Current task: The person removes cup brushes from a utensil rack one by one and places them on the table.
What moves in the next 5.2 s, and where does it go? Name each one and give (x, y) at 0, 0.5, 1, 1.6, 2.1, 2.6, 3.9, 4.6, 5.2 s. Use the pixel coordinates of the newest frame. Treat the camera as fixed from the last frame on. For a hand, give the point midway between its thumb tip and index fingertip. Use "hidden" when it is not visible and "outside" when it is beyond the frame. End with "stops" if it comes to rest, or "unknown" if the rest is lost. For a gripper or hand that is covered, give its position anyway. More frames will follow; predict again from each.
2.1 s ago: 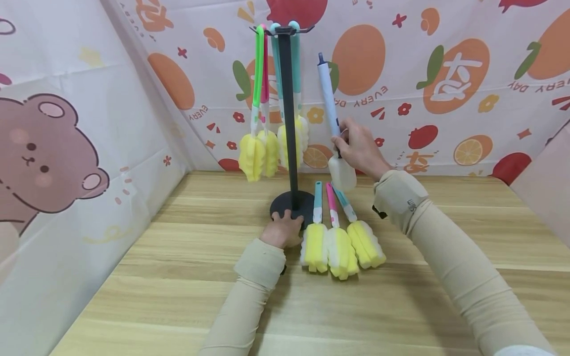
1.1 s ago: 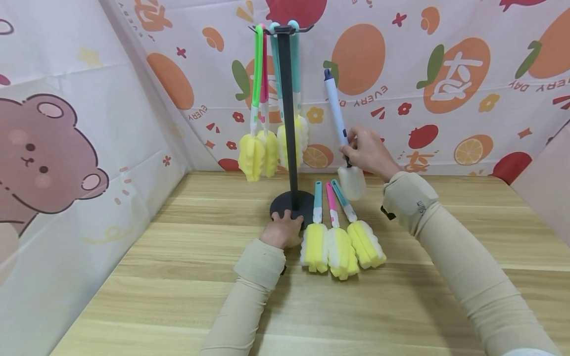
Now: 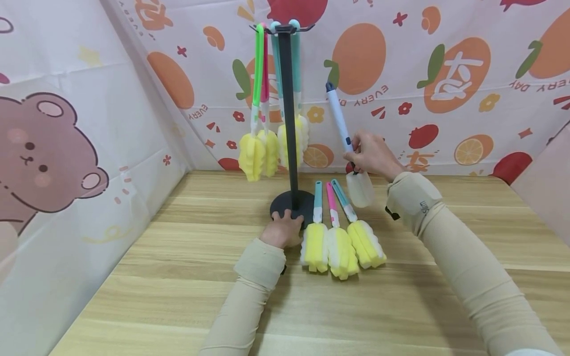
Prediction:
pale blue brush with white sponge: (346, 144) (350, 151) (352, 158) (355, 166) (359, 172) (361, 178) (365, 195) (366, 201) (366, 204)
right hand: (333, 153) (335, 158) (336, 165) (339, 171) (342, 175) (344, 181) (346, 196) (348, 201) (348, 203)

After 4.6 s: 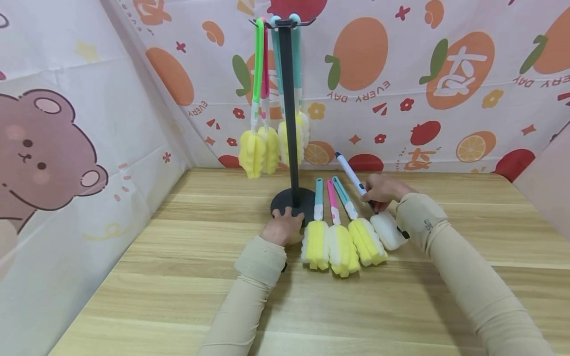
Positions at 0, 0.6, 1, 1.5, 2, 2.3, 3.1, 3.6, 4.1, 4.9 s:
right hand: (349, 199) (349, 201) (349, 201) (349, 204) (349, 203) (348, 204) (347, 195) (347, 183) (342, 176) (336, 150)

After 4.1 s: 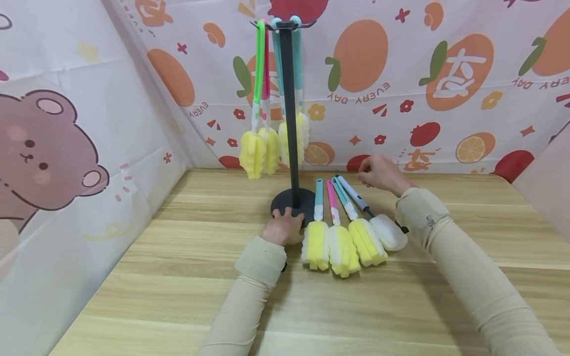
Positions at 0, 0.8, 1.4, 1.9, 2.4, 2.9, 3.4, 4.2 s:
right hand: (343, 177) (336, 151) (333, 137) (330, 128) (328, 122) (324, 115) (319, 107) (309, 95)

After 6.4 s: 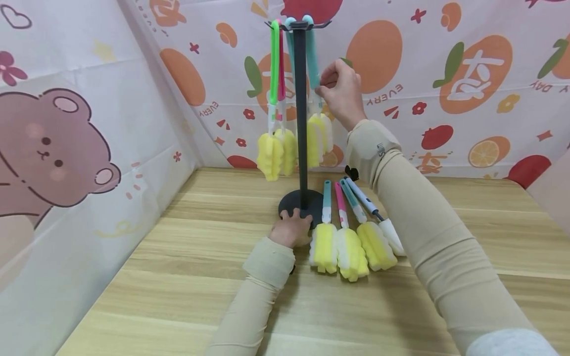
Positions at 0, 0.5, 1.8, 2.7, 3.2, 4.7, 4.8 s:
right hand: (304, 80) (295, 88) (300, 96) (294, 99) (295, 102) (304, 95) (305, 95)

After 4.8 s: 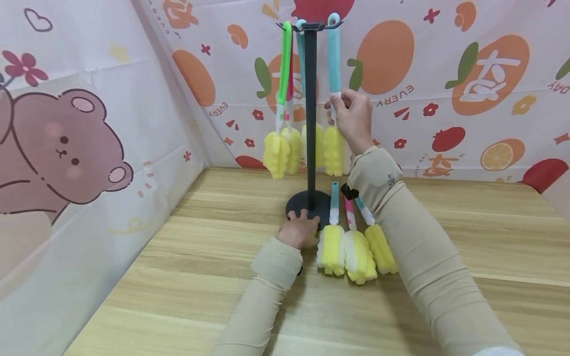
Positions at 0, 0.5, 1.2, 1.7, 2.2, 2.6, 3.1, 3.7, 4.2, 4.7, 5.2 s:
teal brush with yellow sponge: (335, 97) (346, 105) (359, 114) (369, 121) (378, 130) (384, 135) (389, 143) (394, 148) (406, 143) (425, 143) (433, 151)
right hand: (315, 96) (326, 102) (338, 112) (348, 120) (358, 126) (364, 132) (370, 139) (375, 145) (387, 140) (406, 140) (414, 144)

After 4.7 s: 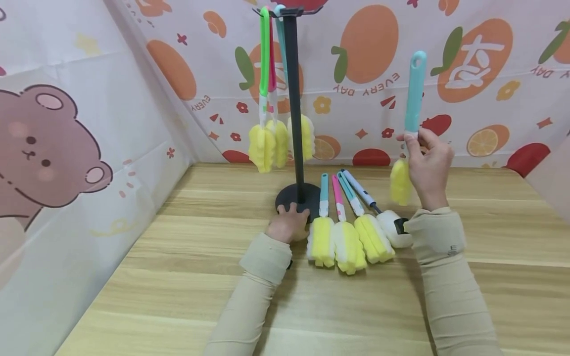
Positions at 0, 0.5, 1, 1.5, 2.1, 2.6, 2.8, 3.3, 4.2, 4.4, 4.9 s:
teal brush with yellow sponge: (411, 133) (418, 141) (419, 151) (416, 160) (418, 171) (422, 176) (421, 179) (418, 187) (411, 198) stops
right hand: (391, 130) (400, 134) (402, 144) (402, 154) (400, 163) (403, 167) (402, 171) (397, 180) (391, 191) stops

